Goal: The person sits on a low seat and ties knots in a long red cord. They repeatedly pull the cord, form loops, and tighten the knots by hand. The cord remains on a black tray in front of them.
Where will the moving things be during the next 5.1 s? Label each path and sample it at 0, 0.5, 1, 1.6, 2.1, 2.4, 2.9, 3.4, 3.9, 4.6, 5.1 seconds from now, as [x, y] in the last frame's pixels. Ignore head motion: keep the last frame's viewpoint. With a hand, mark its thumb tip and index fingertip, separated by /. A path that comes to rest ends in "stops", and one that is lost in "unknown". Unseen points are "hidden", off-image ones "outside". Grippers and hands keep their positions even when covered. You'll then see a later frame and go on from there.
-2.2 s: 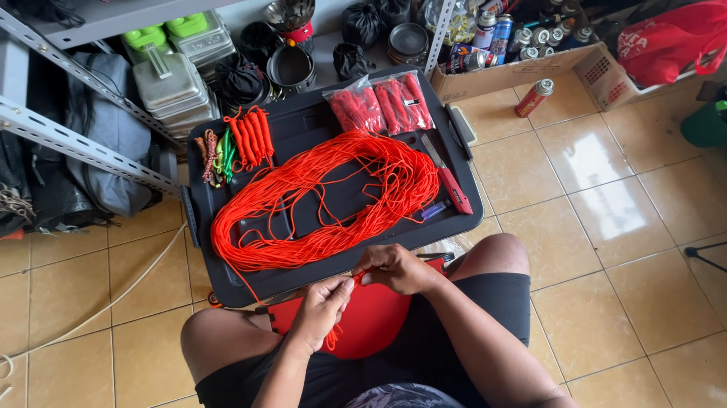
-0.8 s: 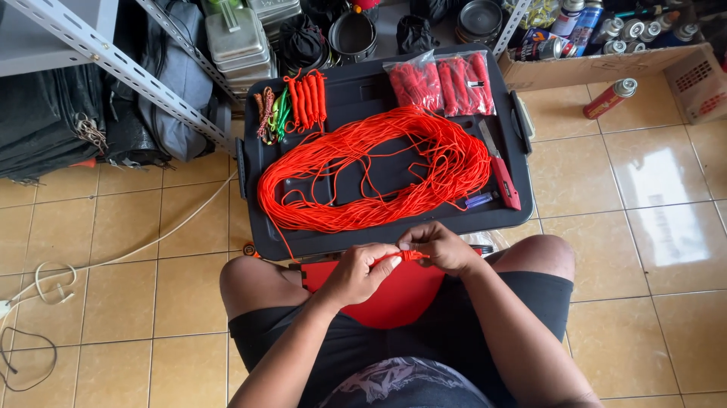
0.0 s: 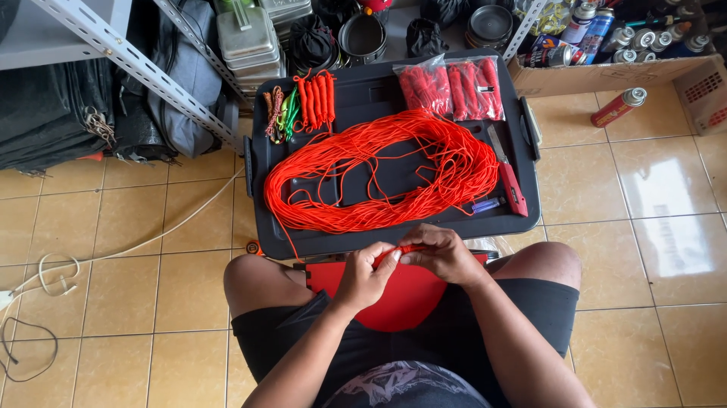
small red cord bundle: [392, 253] [394, 255] [391, 245] [400, 248] [396, 257] [396, 262] [398, 263] [398, 272] [399, 266] [389, 247] [402, 258]
left hand: [397, 254]/[401, 255] [397, 249]/[403, 256] [394, 240]/[400, 243] [399, 249]/[407, 250] [403, 241]/[403, 258] [402, 241]/[401, 257] [403, 246]/[402, 262] [402, 251]/[409, 258] [402, 246]/[411, 256] [390, 240]/[392, 253] [396, 262]/[397, 269]
right hand: [398, 261]/[397, 245] [411, 254]/[411, 249] [396, 258]/[395, 258] [406, 243]/[397, 236] [402, 240]/[402, 248] [402, 242]/[401, 246] [411, 236]/[402, 242] [412, 242]/[401, 240] [412, 240]/[400, 238] [398, 253]/[407, 268] [408, 243]/[406, 247]

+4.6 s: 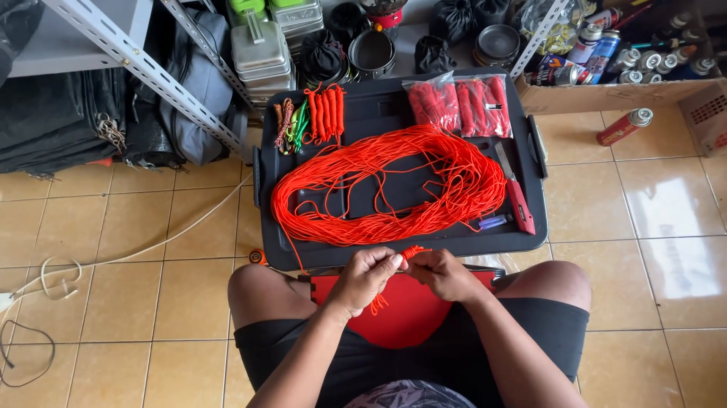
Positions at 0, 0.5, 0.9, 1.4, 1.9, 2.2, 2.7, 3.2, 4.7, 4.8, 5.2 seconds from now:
small red cord bundle: [398, 262] [411, 274] [401, 258] [412, 281] [402, 265] [400, 270] [403, 269] [405, 263] [415, 260] [410, 257] [404, 267]
left hand: [399, 255]/[402, 269] [405, 278]/[405, 284] [399, 258]/[403, 261] [407, 282]/[411, 284] [395, 265]/[402, 261] [398, 270]/[402, 267] [403, 270]/[404, 273] [398, 259]/[406, 261] [420, 257]/[423, 266] [415, 254]/[417, 263] [400, 272]/[394, 277]
right hand: [406, 268]/[415, 284] [417, 259]/[415, 263] [409, 271]/[416, 280] [409, 268]/[409, 275] [405, 278]/[412, 283] [411, 278]/[402, 257] [413, 273]/[407, 263] [417, 260]/[405, 242] [415, 256]/[419, 259] [422, 253]/[423, 262] [415, 268]/[415, 272]

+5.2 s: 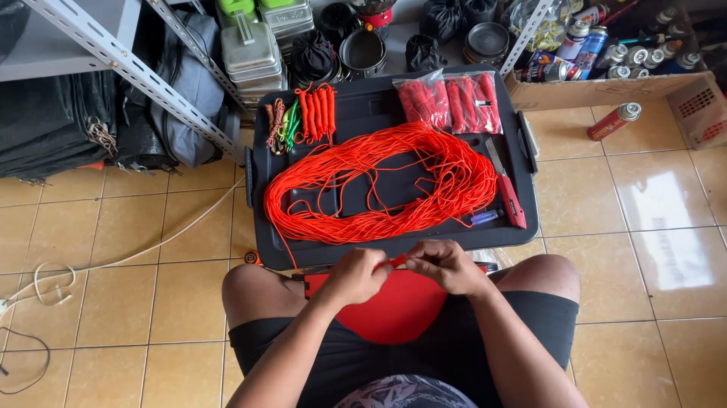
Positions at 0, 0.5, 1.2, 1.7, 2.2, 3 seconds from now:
small red cord bundle: [392, 263] [394, 255] [384, 280] [389, 281] [379, 260] [386, 273]
left hand: [389, 269]/[383, 273] [390, 259]/[390, 256] [393, 283]/[397, 280] [397, 285]/[399, 287] [380, 264]/[382, 258] [391, 261]/[397, 271]
right hand: [402, 263]/[402, 268] [403, 272]/[405, 276] [399, 279]/[394, 275] [397, 286]/[394, 280] [388, 257]/[388, 263] [392, 256]/[395, 260]

